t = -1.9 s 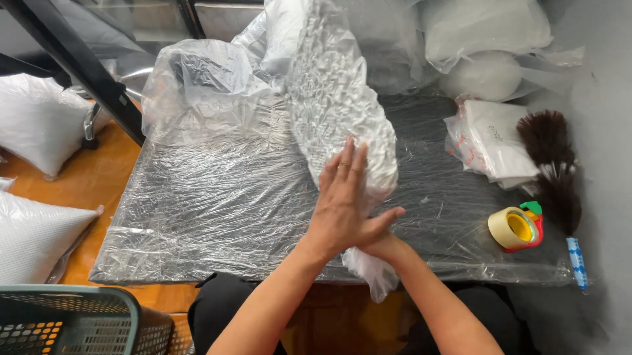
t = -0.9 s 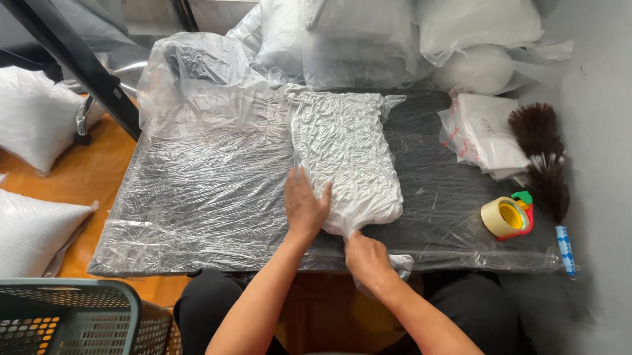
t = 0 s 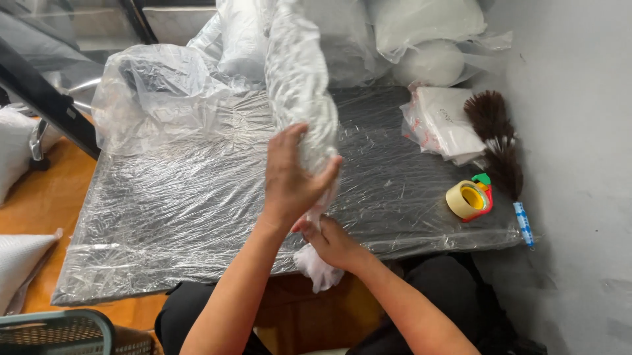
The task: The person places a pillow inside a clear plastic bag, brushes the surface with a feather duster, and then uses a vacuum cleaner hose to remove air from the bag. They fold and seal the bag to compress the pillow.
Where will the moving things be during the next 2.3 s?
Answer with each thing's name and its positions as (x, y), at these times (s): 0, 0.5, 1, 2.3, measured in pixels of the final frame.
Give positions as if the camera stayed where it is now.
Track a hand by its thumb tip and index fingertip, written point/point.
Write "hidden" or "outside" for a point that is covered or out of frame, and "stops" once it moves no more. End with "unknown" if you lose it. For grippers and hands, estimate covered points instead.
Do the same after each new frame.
white pillow compressed in a clear plastic bag: (300, 99) (312, 157) (314, 168) (311, 169)
left hand: (338, 163)/(308, 130) (355, 208)/(346, 177) (330, 221)/(322, 213) (333, 253)/(330, 250)
right hand: (307, 228)/(302, 230) (322, 239)/(319, 254) (335, 251)/(338, 254) (331, 286)/(330, 263)

